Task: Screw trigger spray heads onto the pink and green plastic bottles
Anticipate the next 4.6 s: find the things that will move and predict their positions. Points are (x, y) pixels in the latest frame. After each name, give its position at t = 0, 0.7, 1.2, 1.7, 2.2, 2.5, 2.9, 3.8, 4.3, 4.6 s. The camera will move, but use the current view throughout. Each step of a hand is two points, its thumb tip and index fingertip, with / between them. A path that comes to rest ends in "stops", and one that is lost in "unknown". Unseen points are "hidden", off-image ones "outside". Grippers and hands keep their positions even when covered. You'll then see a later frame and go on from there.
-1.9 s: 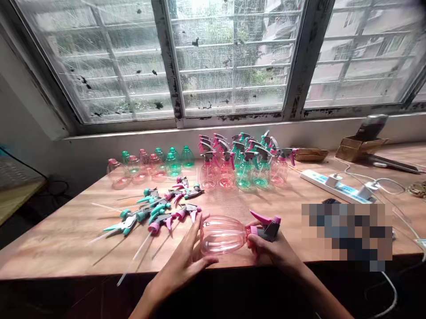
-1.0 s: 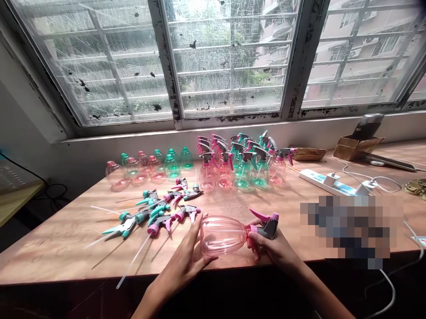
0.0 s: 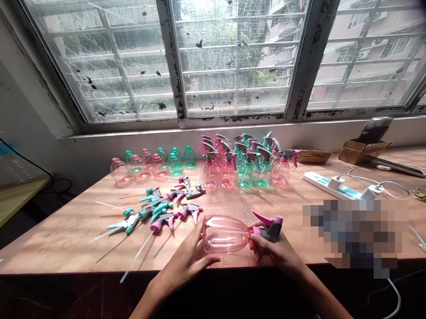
left hand: (217, 256)/(205, 213) (216, 257)/(206, 214) (213, 251)/(203, 214) (215, 253)/(205, 212) (215, 250)/(202, 211) (212, 248)/(204, 213) (219, 259)/(201, 211) (219, 257)/(203, 211) (213, 251)/(202, 213) (216, 256)/(202, 213)

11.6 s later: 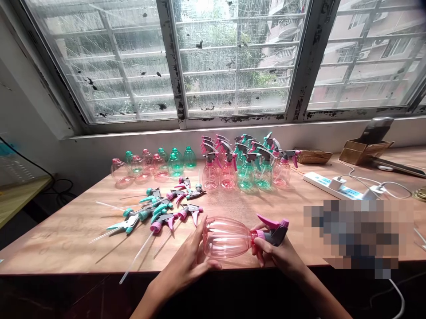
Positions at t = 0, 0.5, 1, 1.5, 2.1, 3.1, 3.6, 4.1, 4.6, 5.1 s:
left hand: (218, 261)/(206, 215) (215, 253)/(205, 214) (217, 260)/(205, 215) (217, 260)/(203, 212) (219, 263)/(204, 212) (216, 258)/(206, 213) stops

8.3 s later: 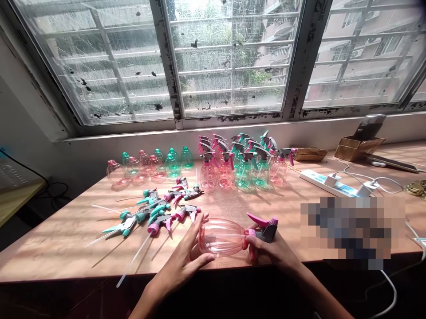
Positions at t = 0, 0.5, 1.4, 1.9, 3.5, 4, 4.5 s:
pink plastic bottle: (222, 237) (222, 235) (219, 237) (219, 238) hidden (287, 183) (287, 183)
pink and grey spray head: (264, 230) (265, 228) (262, 238) (266, 247) hidden (292, 161) (292, 161)
right hand: (247, 237)/(249, 237) (248, 234)/(250, 238) (245, 241)/(247, 241) (250, 248)/(245, 234) unknown

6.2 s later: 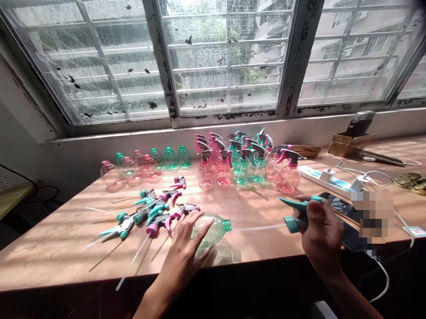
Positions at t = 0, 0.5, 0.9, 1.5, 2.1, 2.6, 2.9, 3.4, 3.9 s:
green plastic bottle: (208, 230) (215, 231) (215, 229) (218, 231) (220, 236) stops
teal and grey spray head: (303, 215) (257, 228) (257, 228) (266, 229) (266, 227) (267, 228) (269, 227) (266, 224) (264, 223)
left hand: (206, 241)/(213, 221) (218, 248)/(218, 224) (200, 224)/(196, 207) (208, 241)/(204, 213) (213, 255)/(202, 214) (212, 256)/(208, 215) (214, 261)/(205, 212) (214, 261)/(204, 212) (213, 254)/(202, 211)
right hand: (312, 201)/(298, 203) (246, 232)/(245, 222) (244, 231)/(239, 230) (247, 236)/(248, 233) (249, 236)/(247, 229) (248, 233)/(247, 229) (249, 234)/(248, 229) (249, 231)/(248, 227) (248, 230)/(249, 227)

